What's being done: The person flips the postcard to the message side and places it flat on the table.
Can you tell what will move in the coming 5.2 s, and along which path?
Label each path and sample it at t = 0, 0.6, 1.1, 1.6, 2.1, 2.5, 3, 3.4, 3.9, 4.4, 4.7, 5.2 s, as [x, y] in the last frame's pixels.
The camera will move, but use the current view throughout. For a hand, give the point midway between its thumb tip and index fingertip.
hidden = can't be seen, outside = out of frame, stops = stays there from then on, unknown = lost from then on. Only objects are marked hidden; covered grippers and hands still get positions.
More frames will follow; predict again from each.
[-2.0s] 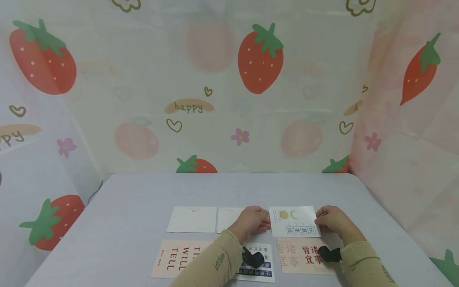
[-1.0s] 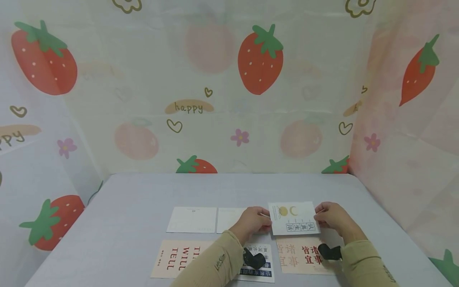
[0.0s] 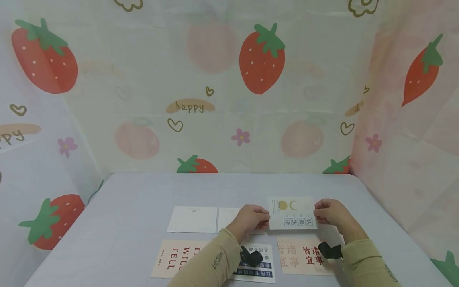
left hand: [265, 211] [262, 207] [260, 205] stops

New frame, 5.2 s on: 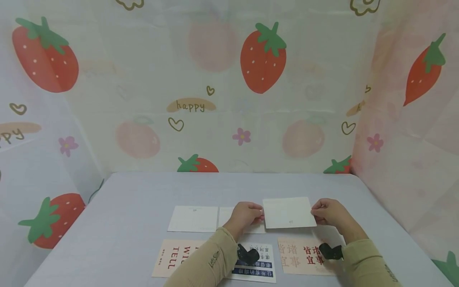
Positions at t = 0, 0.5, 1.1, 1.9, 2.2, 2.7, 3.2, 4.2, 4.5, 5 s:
left hand: [257, 206] [260, 207] [260, 208] [261, 208] [261, 208] [261, 208] [261, 208] [258, 211] [259, 215] [262, 220]
right hand: [303, 207] [305, 207] [305, 209] [305, 212] [304, 213] [304, 215] [305, 214] [316, 215] [320, 220] [325, 227]

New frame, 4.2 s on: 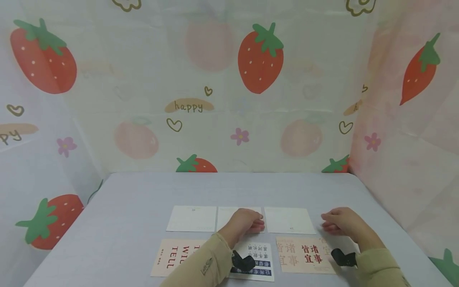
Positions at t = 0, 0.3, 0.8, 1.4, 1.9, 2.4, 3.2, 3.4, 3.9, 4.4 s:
left hand: [257, 211] [257, 214] [260, 219] [265, 227] stops
right hand: [314, 214] [318, 219] [323, 226] [323, 227] [321, 229] [320, 229] [321, 229] [322, 229] [320, 229] [317, 234]

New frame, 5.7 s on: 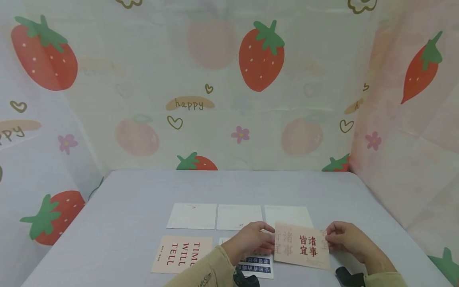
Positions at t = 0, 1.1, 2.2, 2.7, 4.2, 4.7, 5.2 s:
pink postcard with red Chinese characters: [301, 246] [299, 235] [299, 228] [299, 227] [297, 231] stops
left hand: [270, 228] [269, 228] [268, 222] [268, 222] [265, 219] stops

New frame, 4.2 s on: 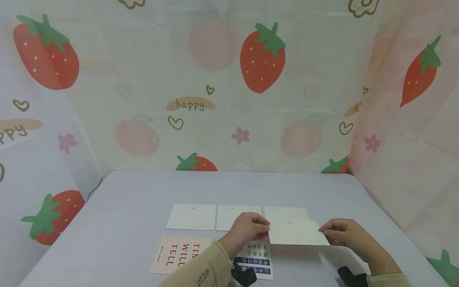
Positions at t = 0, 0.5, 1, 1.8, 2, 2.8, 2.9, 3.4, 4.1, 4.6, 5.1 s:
pink postcard with red Chinese characters: [297, 232] [297, 232] [297, 235] [297, 237] [298, 239] [299, 243] [300, 245] [302, 250] [303, 251] [304, 252] [300, 255]
left hand: [265, 220] [265, 220] [264, 218] [263, 219] [263, 221] [265, 228] [265, 230] [267, 234] stops
right hand: [312, 226] [311, 227] [311, 228] [311, 230] [311, 230] [314, 231] [315, 232] [315, 237] [315, 240] stops

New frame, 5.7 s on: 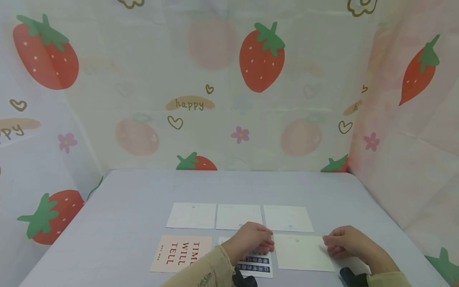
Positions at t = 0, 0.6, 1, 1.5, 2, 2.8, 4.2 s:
left hand: [267, 229] [253, 223] [236, 220] [221, 220] [214, 223] [214, 227] [217, 229]
right hand: [315, 235] [300, 223] [285, 221] [274, 222] [268, 227] [265, 230] [265, 230]

